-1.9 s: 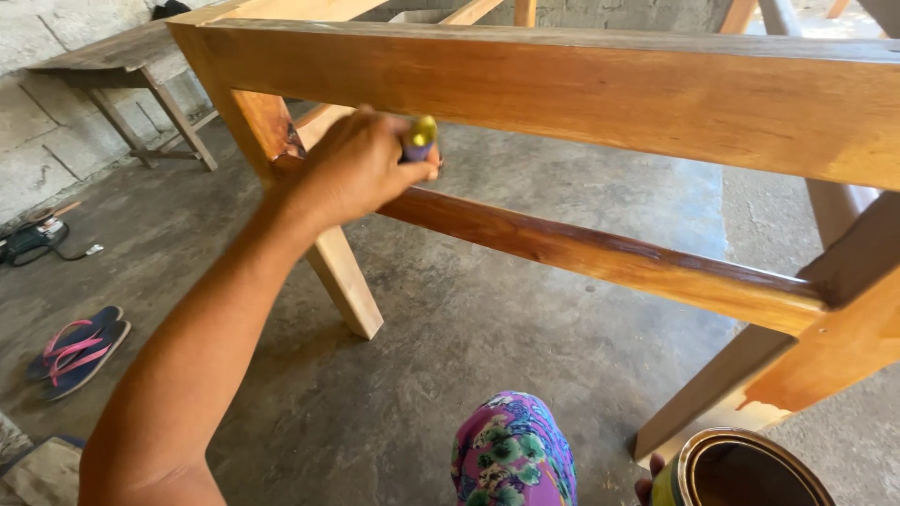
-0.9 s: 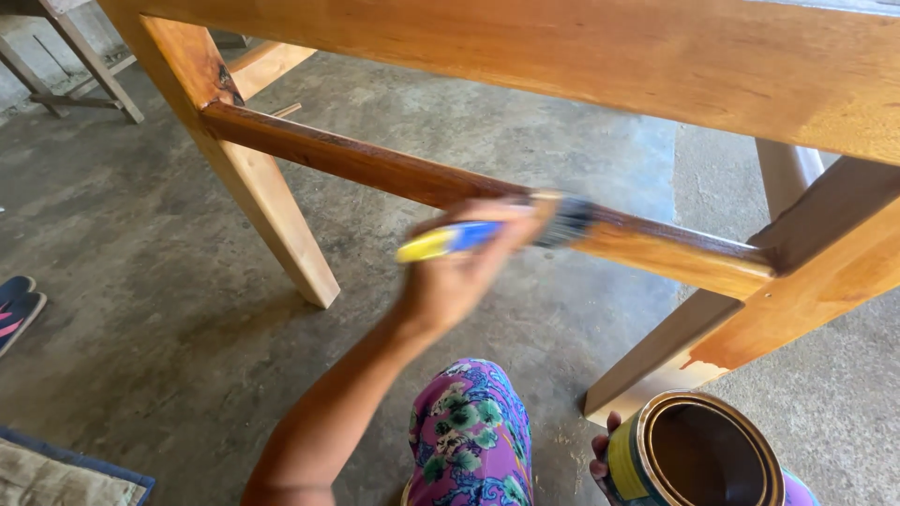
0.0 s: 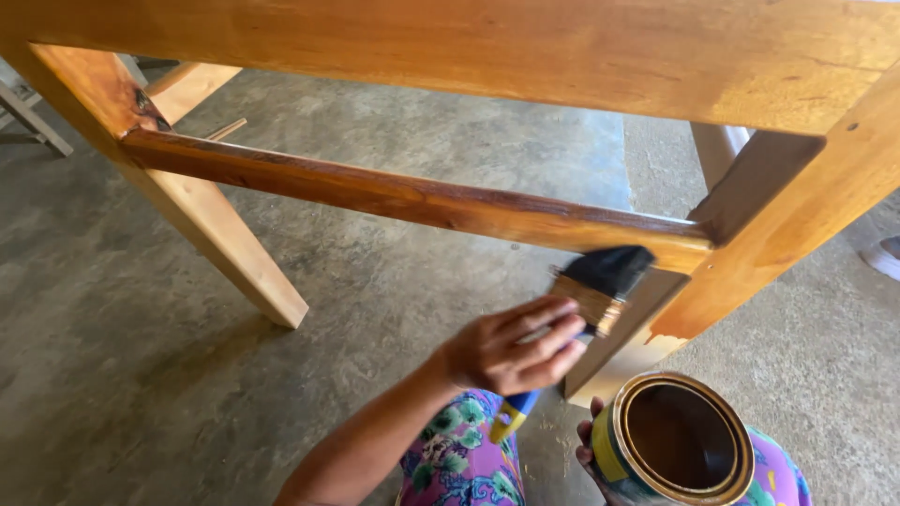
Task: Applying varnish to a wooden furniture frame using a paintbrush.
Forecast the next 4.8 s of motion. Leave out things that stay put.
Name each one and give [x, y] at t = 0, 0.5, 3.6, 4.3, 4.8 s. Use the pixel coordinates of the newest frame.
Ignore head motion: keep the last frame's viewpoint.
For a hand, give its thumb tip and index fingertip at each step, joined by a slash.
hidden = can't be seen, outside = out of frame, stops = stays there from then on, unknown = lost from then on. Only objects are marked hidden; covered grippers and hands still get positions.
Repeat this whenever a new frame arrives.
paintbrush with blue and yellow handle: [572, 326] [420, 335] [200, 228] [208, 310] [357, 294]
open green and yellow varnish can: [672, 443] [667, 441] [526, 284] [446, 308] [422, 320]
left hand: [576, 354]/[573, 342] [443, 359]/[446, 350] [204, 230]/[192, 223] [205, 300]/[204, 294] [381, 283]/[370, 286]
right hand: [656, 422]/[625, 398] [656, 422]/[621, 394] [517, 310]/[498, 305] [470, 295]/[424, 292] [454, 303]/[410, 293]

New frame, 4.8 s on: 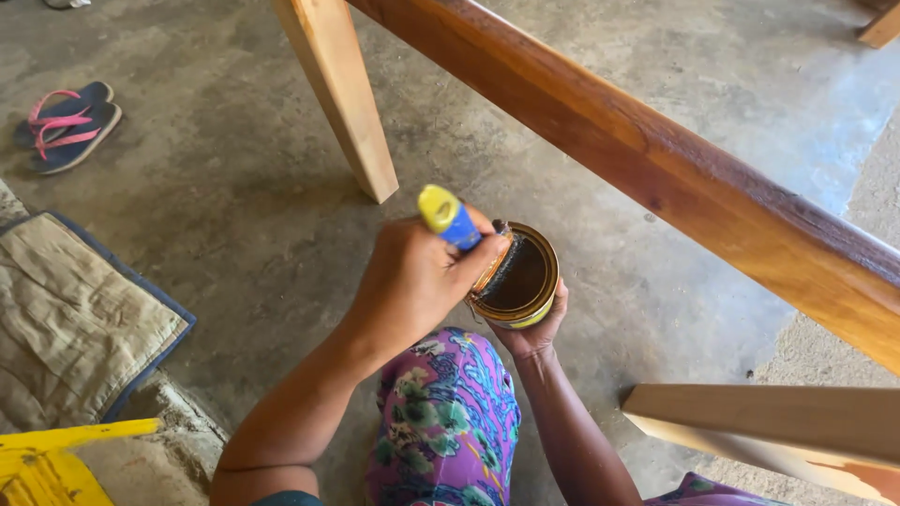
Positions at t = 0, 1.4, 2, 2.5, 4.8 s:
paintbrush with blue and yellow handle: [470, 242] [510, 252] [460, 257] [402, 237] [267, 80]
open green and yellow varnish can: [516, 277] [533, 284] [539, 286] [537, 261] [587, 264]
left hand: [503, 241]/[488, 238] [530, 259]/[516, 251] [483, 254]/[476, 253] [394, 223]/[400, 223] [259, 60]/[268, 63]
right hand: [561, 276]/[514, 241] [581, 283]/[539, 249] [581, 295]/[532, 255] [551, 250]/[502, 233] [561, 260]/[545, 248]

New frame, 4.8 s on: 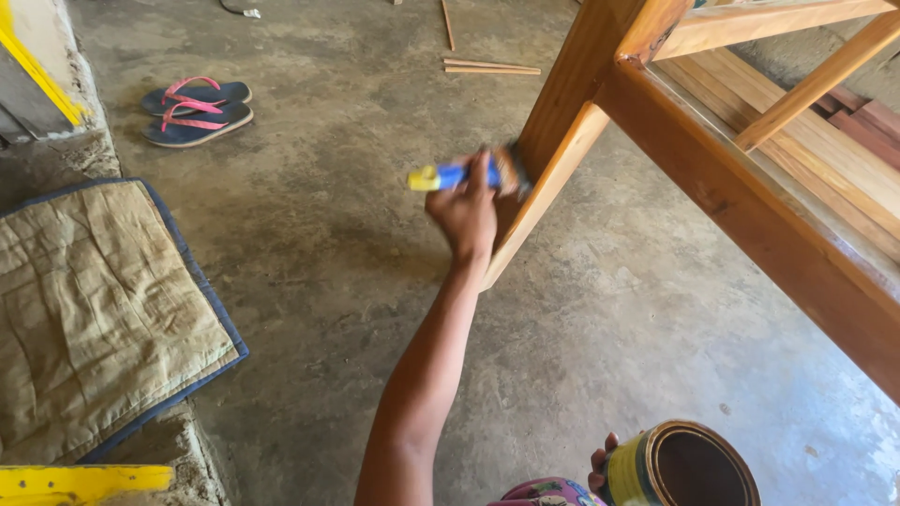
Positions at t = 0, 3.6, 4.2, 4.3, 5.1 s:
paintbrush with blue and yellow handle: [475, 176] [428, 290] [441, 246] [452, 239] [577, 174]
open green and yellow varnish can: [685, 468] hidden [679, 503] [680, 502] outside
left hand: [482, 159]/[483, 161] [421, 280]/[420, 282] [425, 247]/[423, 247] [438, 243]/[433, 238] [608, 211]/[603, 198]

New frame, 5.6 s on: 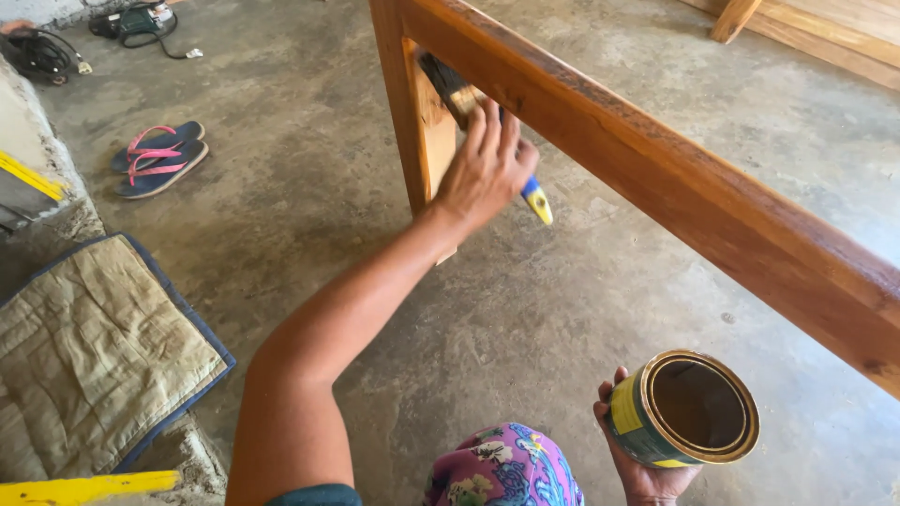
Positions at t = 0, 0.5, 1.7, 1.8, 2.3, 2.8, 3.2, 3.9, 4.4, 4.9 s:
paintbrush with blue and yellow handle: [475, 118] [469, 214] [443, 125] [421, 165] [441, 218] [448, 183] [484, 271] [470, 275] [466, 259] [465, 258]
open green and yellow varnish can: [683, 410] [682, 409] [687, 420] [690, 423] [682, 415] [694, 425] [704, 417] [691, 406] stops
left hand: [517, 150]/[506, 144] [479, 224]/[475, 234] [470, 166]/[453, 167] [450, 196]/[439, 194] [453, 226]/[449, 232] [476, 210]/[460, 210] [503, 276]/[497, 280] [483, 283]/[485, 282] [485, 264]/[479, 266] [487, 271]/[482, 272]
right hand: [714, 414]/[659, 370] [715, 416]/[659, 370] [723, 429]/[666, 376] [725, 432]/[667, 378] [718, 427]/[661, 374] [730, 434]/[673, 380] [737, 427]/[680, 375] [718, 416]/[663, 369] stops

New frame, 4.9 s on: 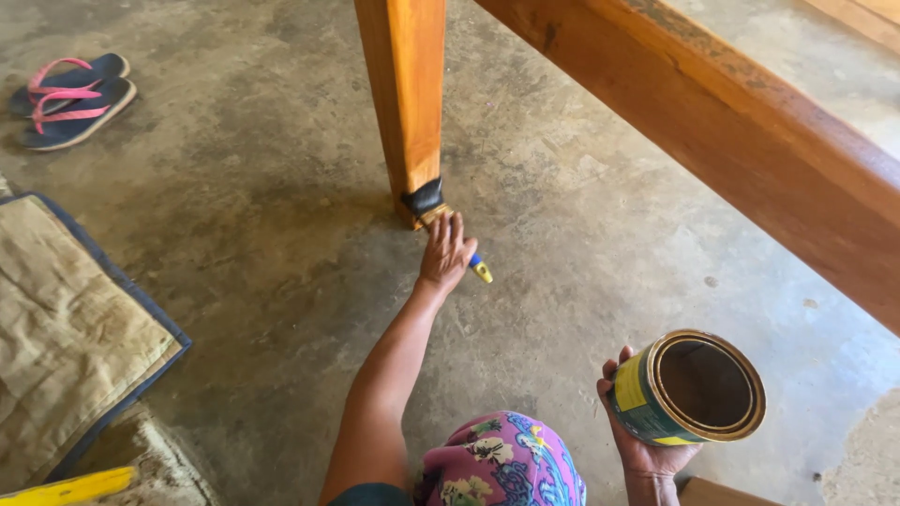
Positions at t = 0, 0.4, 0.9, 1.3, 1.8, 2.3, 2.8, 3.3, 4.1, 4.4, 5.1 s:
paintbrush with blue and yellow handle: [444, 228] [440, 228] [444, 190] [438, 238] [453, 203] [433, 239] [461, 173] [446, 228] [434, 228] [445, 240] [444, 220]
open green and yellow varnish can: [689, 389] [704, 395] [700, 392] [701, 393] [697, 388] [708, 395] [704, 389] [715, 397] [698, 391] stops
left hand: [469, 241]/[463, 243] [452, 237]/[461, 237] [461, 198]/[460, 205] [448, 246]/[453, 242] [463, 217]/[462, 217] [444, 249]/[447, 248] [471, 177]/[477, 177] [447, 236]/[457, 228] [453, 241]/[446, 246] [458, 247]/[464, 243] [454, 230]/[450, 234]
right hand: [718, 399]/[664, 350] [732, 406]/[676, 356] [729, 401]/[677, 352] [734, 404]/[677, 354] [729, 400]/[674, 350] [736, 410]/[680, 354] [735, 401]/[680, 350] [744, 411]/[689, 357] [731, 405]/[677, 351] [732, 406]/[677, 353] [731, 412]/[677, 355]

